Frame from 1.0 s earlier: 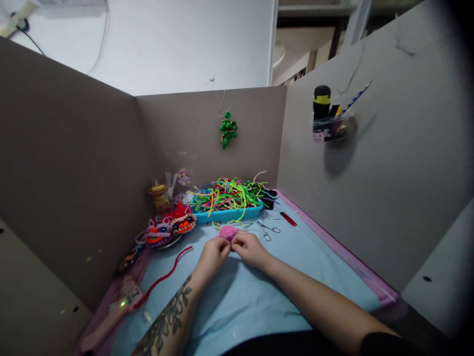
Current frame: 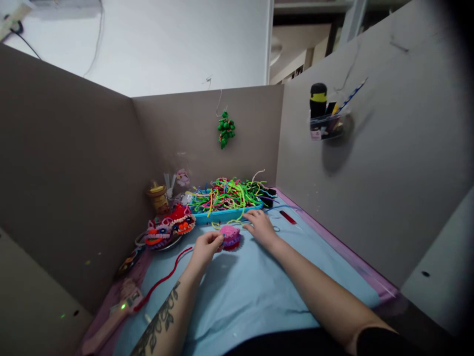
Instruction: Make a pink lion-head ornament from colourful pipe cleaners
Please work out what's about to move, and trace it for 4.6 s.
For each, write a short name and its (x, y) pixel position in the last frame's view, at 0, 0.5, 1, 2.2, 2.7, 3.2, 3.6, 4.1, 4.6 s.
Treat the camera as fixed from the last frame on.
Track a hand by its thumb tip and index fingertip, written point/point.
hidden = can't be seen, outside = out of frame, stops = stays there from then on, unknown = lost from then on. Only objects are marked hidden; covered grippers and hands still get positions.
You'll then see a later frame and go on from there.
long blue pipe cleaner: (282, 207) (289, 236) stops
left hand: (226, 237)/(225, 238) (230, 241)/(227, 240) (230, 243)/(229, 242) (230, 239)/(227, 239) (230, 238)/(226, 240) (230, 239)/(226, 240) (232, 242)/(227, 241) (230, 242)/(227, 239) (221, 234)/(215, 233)
right hand: (244, 226)/(241, 220) (231, 241)/(226, 240) (233, 240)/(231, 245) (233, 243)/(229, 245) (231, 243)/(227, 244) (231, 244)/(228, 245) (232, 242)/(230, 247) (233, 252)/(225, 245) (228, 259)/(219, 238)

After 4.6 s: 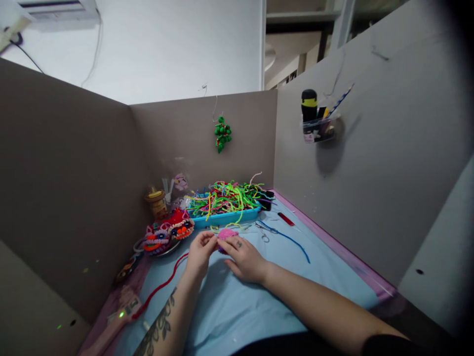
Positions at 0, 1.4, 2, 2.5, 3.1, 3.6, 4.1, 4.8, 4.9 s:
small purple and blue pipe cleaner coil: (218, 239) (227, 245) (228, 247) (229, 248) stops
left hand: (218, 237)/(213, 236) (229, 245)/(224, 234) (227, 245)/(220, 236) (228, 246)/(223, 237) (229, 248)/(225, 240) (231, 249)/(228, 242) (231, 248)/(232, 243) stops
right hand: (226, 262)/(217, 241) (230, 250)/(227, 242) (230, 243)/(235, 248) stops

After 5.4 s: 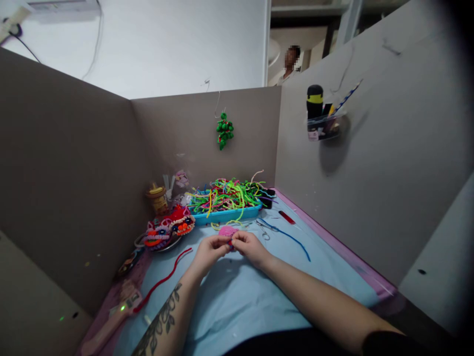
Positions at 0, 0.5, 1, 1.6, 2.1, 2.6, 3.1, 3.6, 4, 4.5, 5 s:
left hand: (233, 248)/(234, 242) (232, 246)/(234, 238) (233, 249)/(233, 240) (230, 244)/(232, 240) (230, 245)/(233, 240) (231, 246)/(230, 235) (231, 242)/(231, 246) (229, 244)/(227, 251) (228, 245)/(230, 249) (228, 242)/(227, 248) (230, 246)/(230, 233)

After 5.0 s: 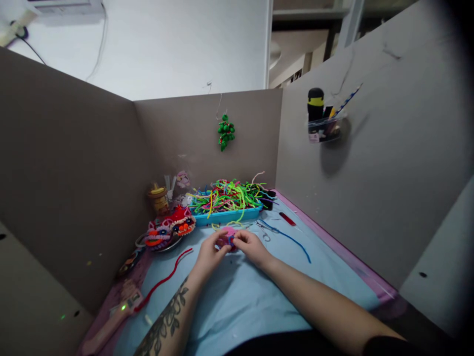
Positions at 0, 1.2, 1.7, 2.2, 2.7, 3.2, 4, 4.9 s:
small purple and blue pipe cleaner coil: (230, 240) (231, 241) (230, 243) (230, 242) (231, 238) (230, 239) (230, 242) (219, 263)
left hand: (230, 246)/(230, 233) (231, 246)/(236, 241) (231, 244)/(236, 244) (230, 243)/(233, 244) (223, 234)/(226, 231) (233, 245)/(231, 235) (227, 238)/(226, 232) (216, 235)/(218, 233)
right hand: (232, 240)/(236, 244) (231, 244)/(235, 247) (232, 243)/(237, 246) (230, 244)/(235, 246) (233, 238)/(236, 242) (236, 246)/(229, 243) (232, 244)/(233, 239) (220, 266)/(221, 261)

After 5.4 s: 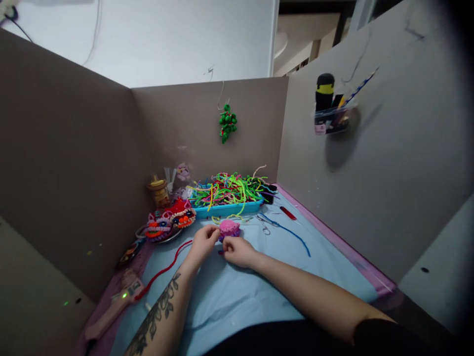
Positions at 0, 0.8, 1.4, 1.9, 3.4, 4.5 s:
small purple and blue pipe cleaner coil: (221, 252) (229, 235) stops
left hand: (221, 231)/(222, 234) (230, 235)/(233, 237) (228, 237)/(229, 231) (229, 235)/(228, 240) (230, 236)/(228, 243) (228, 240)/(228, 246)
right hand: (228, 255)/(224, 252) (235, 237)/(230, 234) (227, 243)/(226, 236) (231, 239)/(232, 230) (231, 233)/(233, 238) (233, 237)/(231, 241)

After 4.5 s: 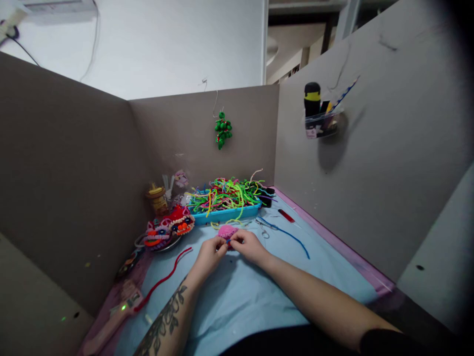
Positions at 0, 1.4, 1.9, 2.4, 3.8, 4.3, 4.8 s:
pink hot glue gun: (116, 315) (116, 315) (116, 315) (126, 307) (212, 256) (215, 258) (218, 260)
small purple and blue pipe cleaner coil: (228, 241) (229, 239) (235, 234) (232, 240) (244, 236) stops
left hand: (228, 245)/(228, 252) (229, 243)/(232, 243) (190, 243)/(194, 254) (121, 320)/(120, 316) (214, 272)/(230, 269) (220, 274)/(233, 279) (223, 273)/(233, 280)
right hand: (232, 242)/(231, 246) (232, 240)/(234, 243) (238, 235)/(239, 239) (235, 241)/(236, 245) (246, 241)/(245, 241) (247, 247)/(245, 246) (246, 245)/(245, 245)

